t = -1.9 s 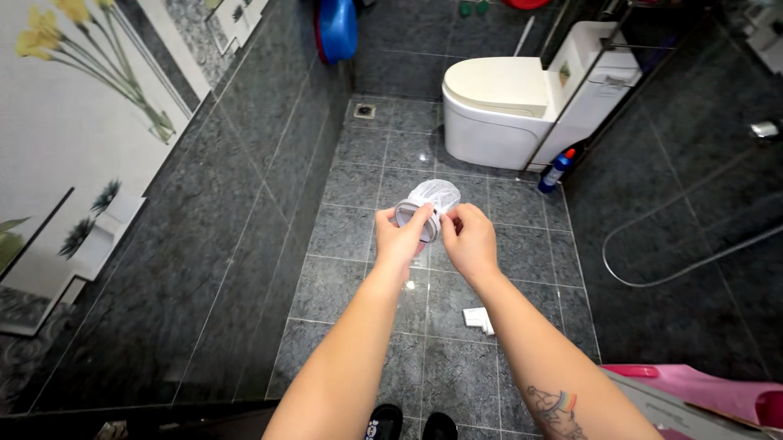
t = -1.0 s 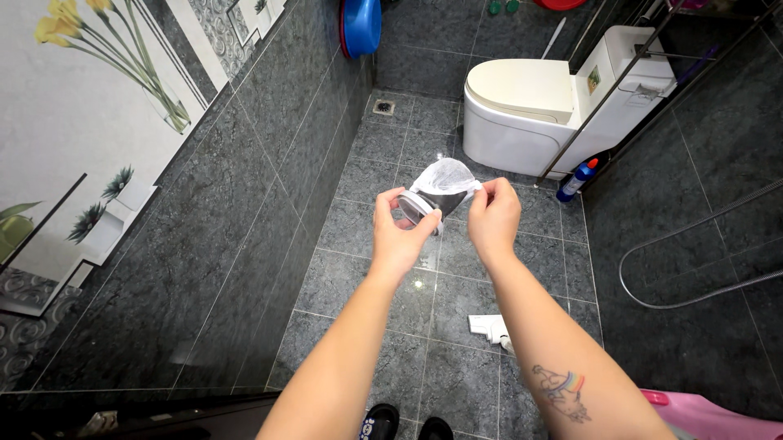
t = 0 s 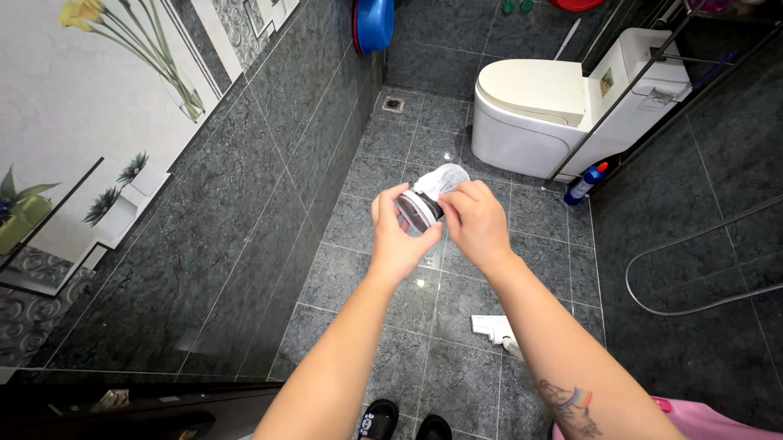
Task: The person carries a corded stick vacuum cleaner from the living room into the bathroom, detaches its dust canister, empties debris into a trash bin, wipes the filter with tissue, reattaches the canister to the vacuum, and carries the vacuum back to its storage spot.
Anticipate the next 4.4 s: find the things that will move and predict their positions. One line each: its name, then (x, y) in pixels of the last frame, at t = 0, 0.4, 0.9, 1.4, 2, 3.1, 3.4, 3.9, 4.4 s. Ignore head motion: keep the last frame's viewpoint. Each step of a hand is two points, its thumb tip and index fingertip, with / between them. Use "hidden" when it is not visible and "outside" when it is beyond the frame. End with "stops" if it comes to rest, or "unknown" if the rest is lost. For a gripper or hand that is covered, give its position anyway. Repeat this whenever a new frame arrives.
black cylindrical vacuum filter with grey rim: (426, 204) (425, 207) (424, 202) (422, 207) (414, 219) (428, 198) (432, 202) (429, 194) (431, 191)
white mesh filter cover: (442, 180) (437, 185) (439, 176) (437, 178) (422, 193) (454, 182) (459, 192) stops
left hand: (438, 228)/(405, 185) (431, 236)/(404, 190) (427, 233)/(401, 188) (431, 238)/(405, 195) (413, 254)/(412, 214) (409, 242)/(412, 209) (415, 243)/(415, 206) (422, 234)/(400, 189) (422, 219)/(390, 179)
right hand: (441, 204)/(442, 200) (455, 182)/(459, 184) (466, 181)/(469, 182) (437, 205)/(443, 192) (427, 215)/(433, 205) (470, 173)/(464, 175) (468, 186)/(457, 188) (473, 185)/(456, 185) (473, 187)/(471, 174)

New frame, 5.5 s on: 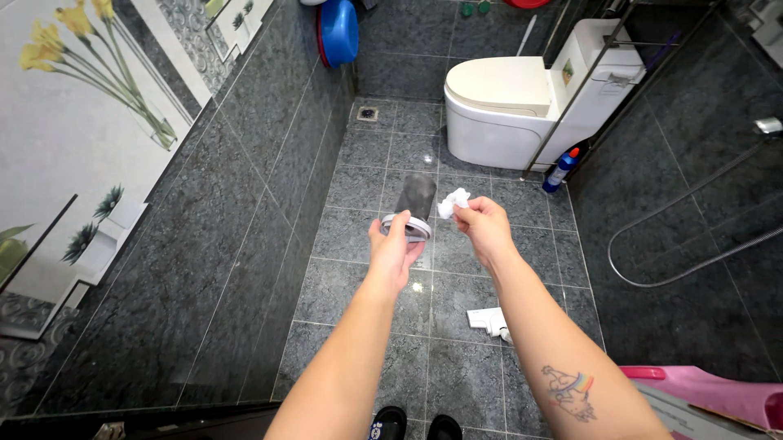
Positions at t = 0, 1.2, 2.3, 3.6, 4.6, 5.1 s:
black cylindrical vacuum filter with grey rim: (414, 205) outside outside outside outside outside
white mesh filter cover: (454, 203) outside hidden hidden hidden hidden
left hand: (405, 213)/(378, 221) outside/(592, 423) outside outside outside outside
right hand: (453, 204)/(460, 204) outside outside outside outside outside

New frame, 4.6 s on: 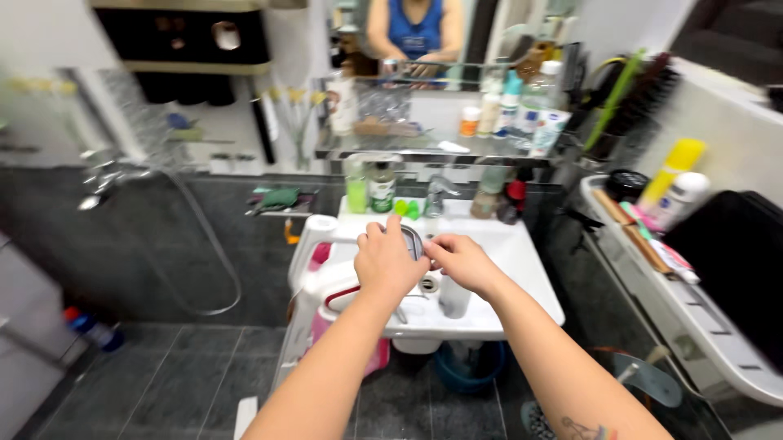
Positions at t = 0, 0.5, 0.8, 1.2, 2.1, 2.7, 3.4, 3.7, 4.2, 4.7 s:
black cylindrical vacuum filter with grey rim: (411, 243) (439, 232) (424, 219) (426, 217) (299, 192) (193, 365) outside outside outside outside
white mesh filter cover: (453, 147) (453, 147) (453, 147) (444, 152) (307, 158) (161, 321) outside outside outside outside
left hand: (425, 262)/(396, 219) (452, 249)/(428, 213) (437, 236)/(412, 205) (438, 235)/(416, 205) (320, 194)/(279, 172) (167, 331)/(160, 326) outside outside outside outside
right hand: (426, 244)/(422, 254) (462, 202)/(461, 208) (460, 157)/(461, 154) (451, 167)/(455, 163) (322, 177)/(322, 174) (184, 322)/(184, 324) outside outside outside outside

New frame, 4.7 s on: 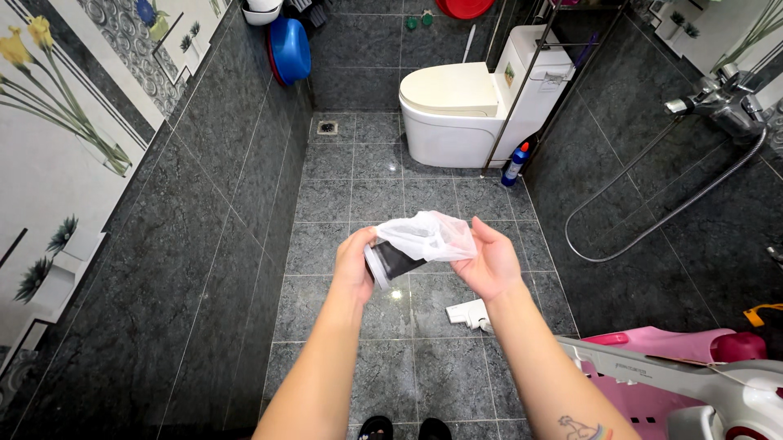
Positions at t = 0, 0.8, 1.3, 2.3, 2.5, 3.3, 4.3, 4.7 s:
black cylindrical vacuum filter with grey rim: (395, 260) (394, 253) (415, 246) (418, 251) (418, 256) (432, 240) (444, 225) (438, 239)
white mesh filter cover: (428, 237) (420, 238) (426, 241) (419, 262) (418, 263) (435, 231) (444, 221) (441, 237)
left hand: (371, 230)/(380, 228) (369, 225)/(385, 220) (391, 231)/(416, 224) (399, 233)/(406, 240) (395, 237)/(409, 241) (416, 249)/(425, 247) (420, 238)/(434, 225) (413, 232)/(423, 241)
right hand: (475, 218)/(441, 216) (444, 231)/(425, 227) (455, 215)/(442, 219) (435, 232)/(435, 230) (439, 230)/(443, 231) (451, 240)/(442, 241) (465, 224)/(440, 226) (457, 224)/(449, 232)

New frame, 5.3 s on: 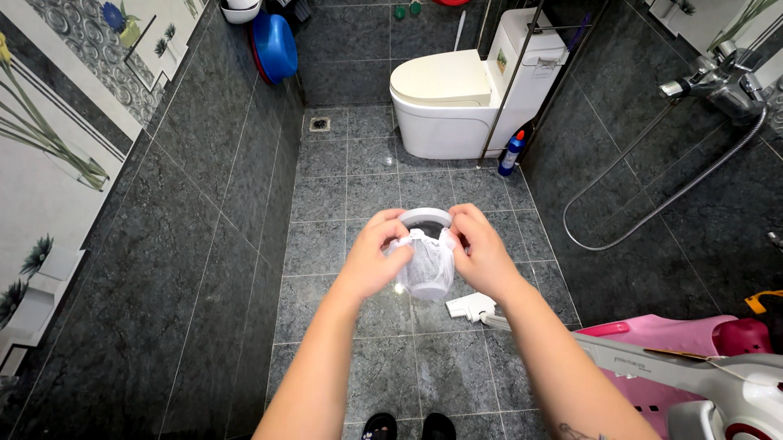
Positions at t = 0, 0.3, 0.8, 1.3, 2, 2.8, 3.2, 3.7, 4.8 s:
black cylindrical vacuum filter with grey rim: (427, 248) (424, 246) (422, 244) (421, 247) (419, 245) (422, 240) (442, 239) (435, 229) (623, 383)
white mesh filter cover: (427, 265) (425, 261) (423, 263) (422, 260) (417, 259) (422, 250) (441, 249) (438, 240) (596, 387)
left hand: (409, 251)/(404, 246) (412, 240)/(399, 238) (416, 249)/(407, 243) (401, 227)/(399, 238) (405, 242)/(414, 225) (446, 251)/(422, 228) (457, 266)/(430, 231) (454, 240)/(452, 230) (614, 413)/(622, 370)
right hand: (449, 239)/(456, 239) (447, 242)/(455, 239) (447, 244)/(445, 235) (445, 228)/(448, 231) (438, 236)/(432, 224) (454, 241)/(462, 226) (466, 231)/(472, 205) (473, 234)/(468, 227) outside/(683, 422)

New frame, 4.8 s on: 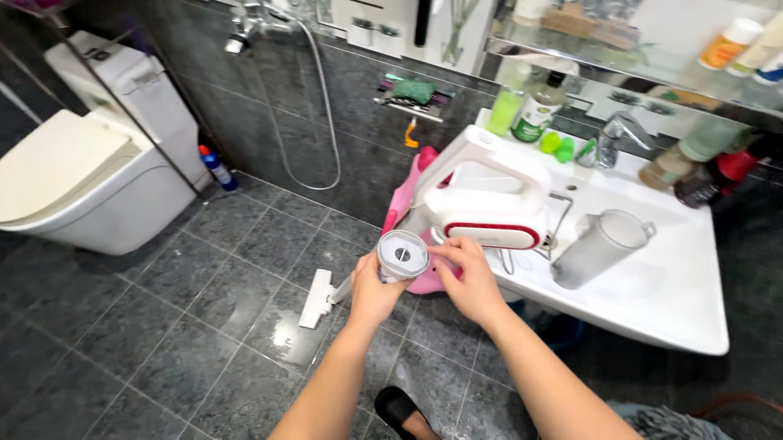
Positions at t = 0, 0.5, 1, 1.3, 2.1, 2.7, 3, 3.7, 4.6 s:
black cylindrical vacuum filter with grey rim: (401, 258) (377, 274) (536, 178) (662, 194) (656, 211) (608, 238) (598, 250) (596, 255) (592, 254)
white mesh filter cover: (394, 277) (368, 288) (523, 198) (648, 213) (642, 225) (600, 251) hidden hidden hidden
translucent grey dust canister: (599, 248) (599, 248) (599, 248) (599, 248) (599, 248) (589, 263) stops
left hand: (414, 280)/(394, 251) (391, 306)/(381, 258) (538, 215)/(514, 172) (658, 225)/(634, 179) (616, 272)/(576, 202) (599, 284)/(561, 230) (602, 288)/(568, 235) (600, 290)/(576, 242) (598, 291)/(589, 229)
right hand: (438, 267)/(433, 249) (388, 280)/(388, 274) (552, 175)/(553, 167) (682, 189)/(681, 184) (672, 208)/(673, 203) (618, 231)/(620, 232) (614, 245)/(609, 243) (609, 256)/(602, 253) (611, 267)/(599, 253)

